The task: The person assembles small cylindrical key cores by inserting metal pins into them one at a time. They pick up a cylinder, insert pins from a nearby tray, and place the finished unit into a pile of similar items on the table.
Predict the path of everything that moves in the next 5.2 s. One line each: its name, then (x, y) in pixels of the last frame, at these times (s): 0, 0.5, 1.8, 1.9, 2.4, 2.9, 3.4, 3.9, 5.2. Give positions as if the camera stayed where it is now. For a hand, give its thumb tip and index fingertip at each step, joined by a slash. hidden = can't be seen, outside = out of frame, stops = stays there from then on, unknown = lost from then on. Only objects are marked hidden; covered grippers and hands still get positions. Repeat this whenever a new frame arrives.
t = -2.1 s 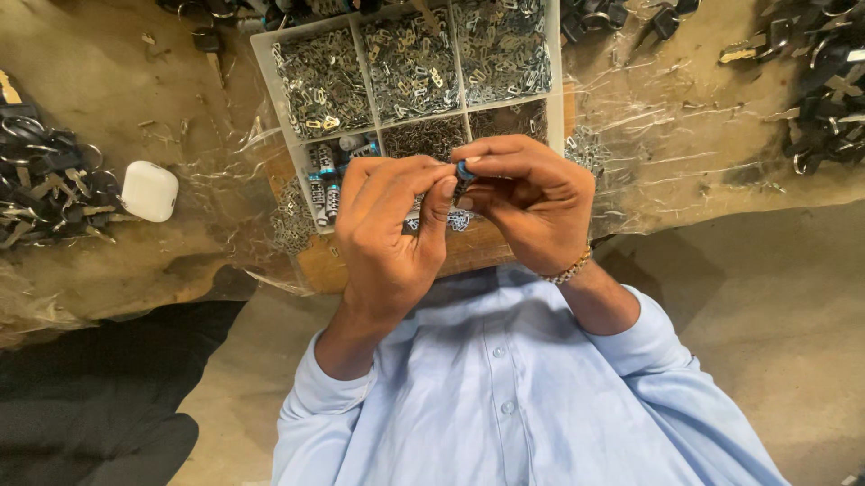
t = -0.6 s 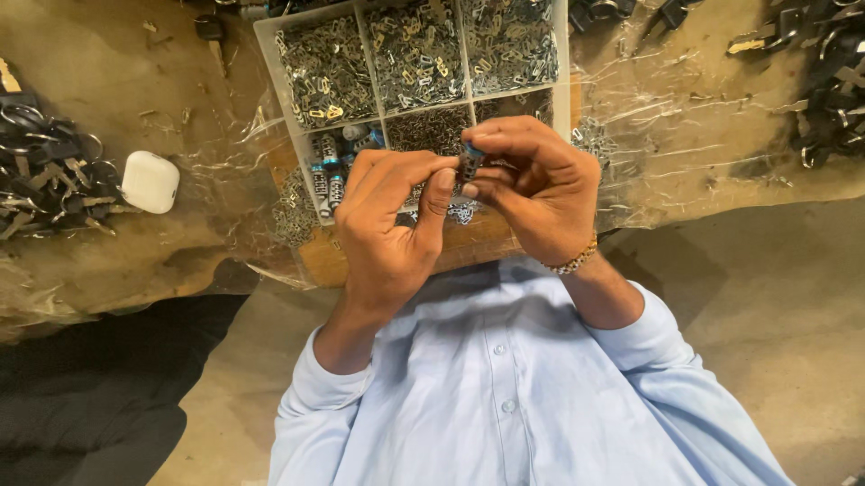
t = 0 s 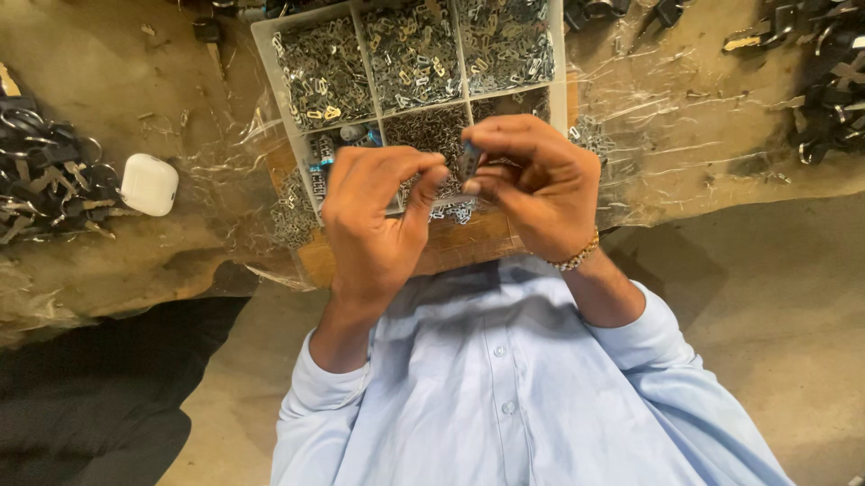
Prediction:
grey key core with blue cap: (470, 159) (469, 156) (473, 156) (470, 157) (474, 148) (465, 157) (448, 177) (471, 149) (464, 173)
left hand: (454, 176)/(440, 158) (443, 168)/(432, 153) (452, 171)/(443, 163) (456, 173)/(446, 164) (440, 162)/(434, 152) (450, 177)/(446, 159) (437, 195)/(436, 178) (439, 159)/(429, 151) (449, 171)/(435, 166)
right hand: (472, 179)/(479, 137) (469, 178)/(476, 137) (472, 180)/(483, 137) (470, 178)/(476, 140) (469, 170)/(477, 121) (471, 174)/(472, 143) (461, 194)/(455, 173) (473, 171)/(476, 124) (460, 186)/(470, 160)

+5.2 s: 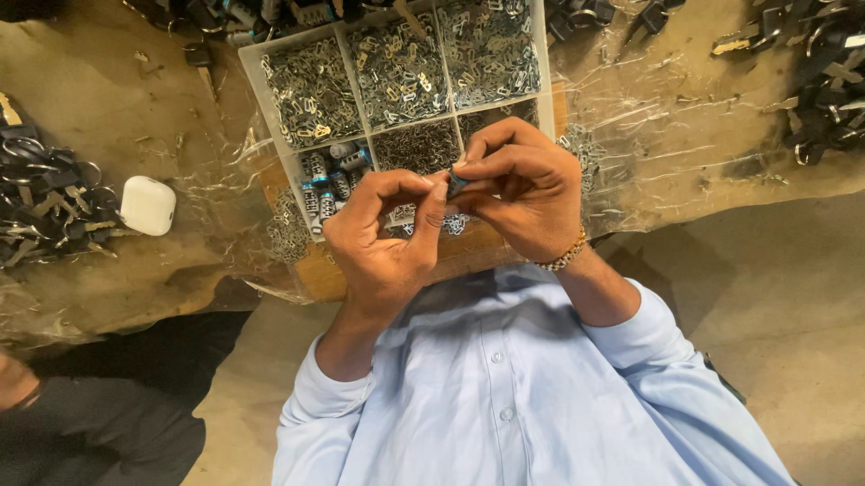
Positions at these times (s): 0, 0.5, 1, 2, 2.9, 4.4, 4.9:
grey key core with blue cap: (456, 185) (459, 166) (457, 174) (468, 156) (451, 165) (572, 295) (594, 269)
left hand: (439, 185)/(425, 180) (433, 183)/(421, 169) (444, 181)/(435, 173) (429, 175)/(423, 161) (425, 172)/(417, 170) unknown
right hand: (453, 198)/(460, 172) (463, 183)/(463, 148) (457, 187)/(467, 158) (466, 180)/(474, 137) (456, 181)/(457, 148) (564, 314)/(583, 289) (588, 288)/(609, 261)

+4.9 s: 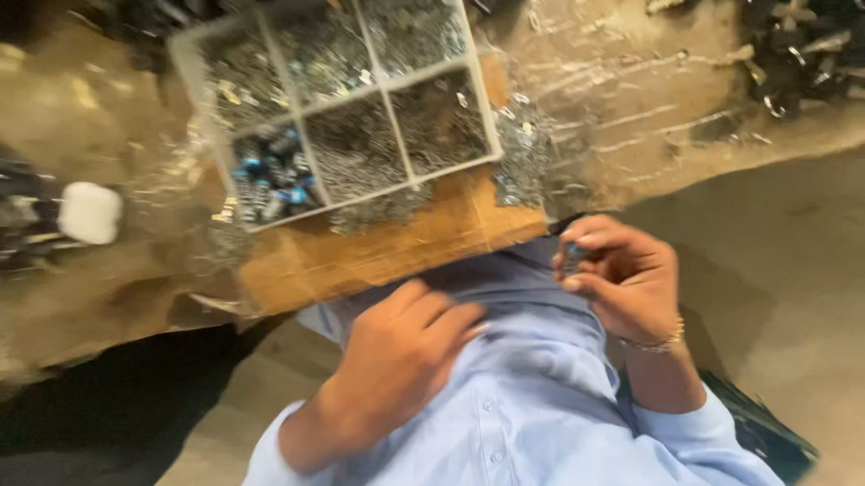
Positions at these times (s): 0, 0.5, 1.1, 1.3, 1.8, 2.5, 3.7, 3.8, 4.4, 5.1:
grey key core with blue cap: (570, 259) (590, 210) (506, 295) (485, 312) (467, 285) (457, 297) (435, 309) (446, 309) (462, 312) (448, 303)
left hand: (472, 333)/(473, 309) (467, 256)/(477, 228) (418, 265)/(410, 240) (423, 267)/(410, 240) (391, 250)/(391, 229) (434, 298)/(428, 282) (404, 316)/(394, 307) (431, 305)/(417, 292) (414, 295)/(404, 269) (392, 307)/(394, 286)
right hand: (568, 283)/(584, 247) (575, 232)/(601, 197) (505, 322)/(510, 278) (484, 335)/(484, 297) (466, 311)/(472, 268) (459, 317)/(457, 277) (439, 325)/(436, 289) (449, 325)/(446, 290) (465, 333)/(461, 293) (450, 322)/(449, 284)

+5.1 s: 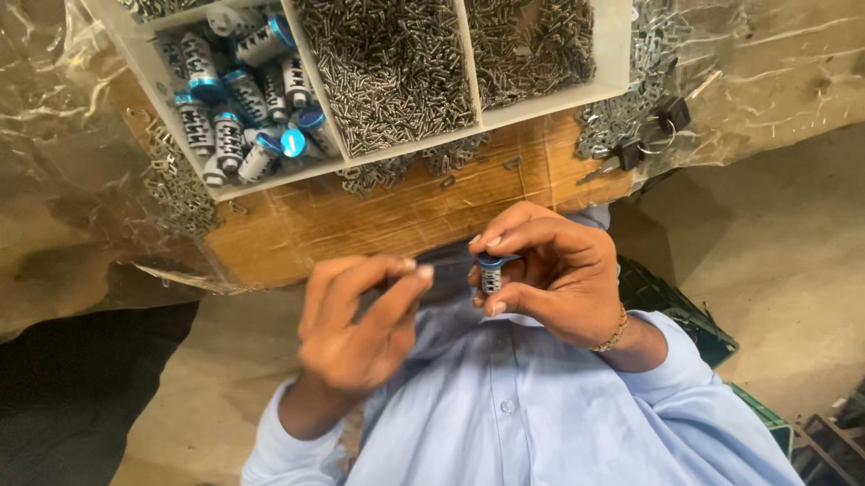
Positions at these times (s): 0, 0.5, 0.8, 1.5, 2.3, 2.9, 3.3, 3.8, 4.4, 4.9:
grey key core with blue cap: (491, 274) (463, 283) (429, 334) (464, 298) (474, 283) (437, 312) (483, 293) (523, 276) (581, 284) (533, 269)
left hand: (419, 278)/(429, 259) (428, 310)/(440, 289) (413, 348)/(389, 303) (323, 254)/(260, 221) (454, 296)/(455, 289) (406, 314)/(383, 286) (321, 275)/(308, 273) (498, 309)/(532, 288) (552, 208)/(537, 150) (505, 282)/(531, 267)
right hand: (492, 296)/(494, 251) (464, 308)/(458, 268) (446, 361)/(414, 320) (472, 323)/(454, 279) (477, 312)/(470, 260) (455, 345)/(433, 299) (487, 319)/(480, 274) (522, 292)/(526, 255) (576, 310)/(587, 262) (533, 295)/(544, 248)

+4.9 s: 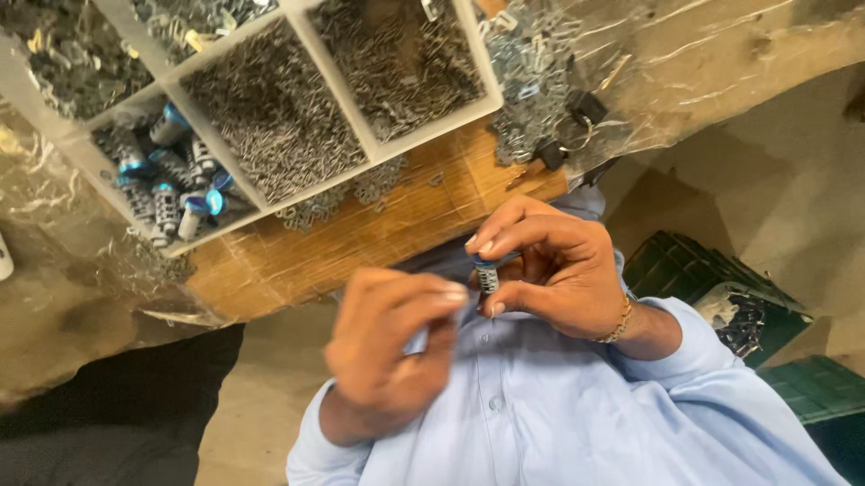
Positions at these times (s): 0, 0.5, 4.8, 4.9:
grey key core with blue cap: (487, 275) (522, 294) hidden hidden
left hand: (448, 294)/(455, 281) (518, 305)/(513, 274) unknown
right hand: (492, 300)/(492, 255) (534, 318)/(518, 270) unknown

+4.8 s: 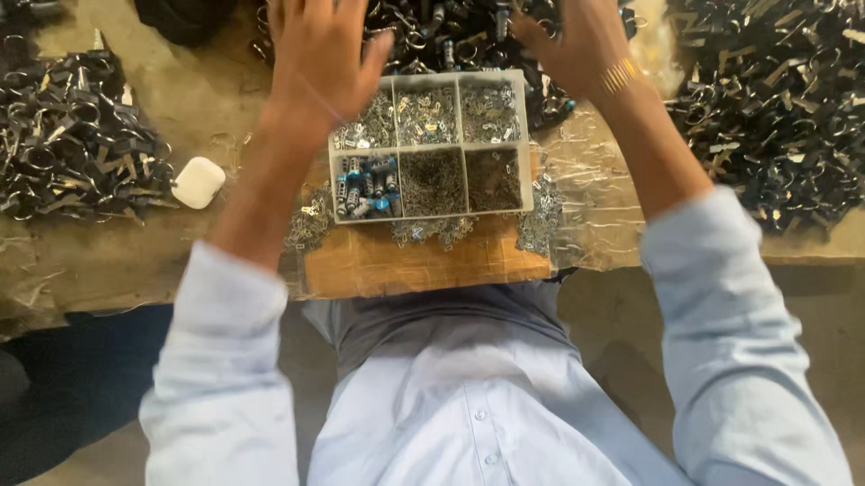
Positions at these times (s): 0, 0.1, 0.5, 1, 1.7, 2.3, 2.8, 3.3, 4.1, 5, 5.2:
grey key core with blue cap: hidden hidden hidden hidden hidden hidden (394, 156) (453, 176) (451, 184) stops

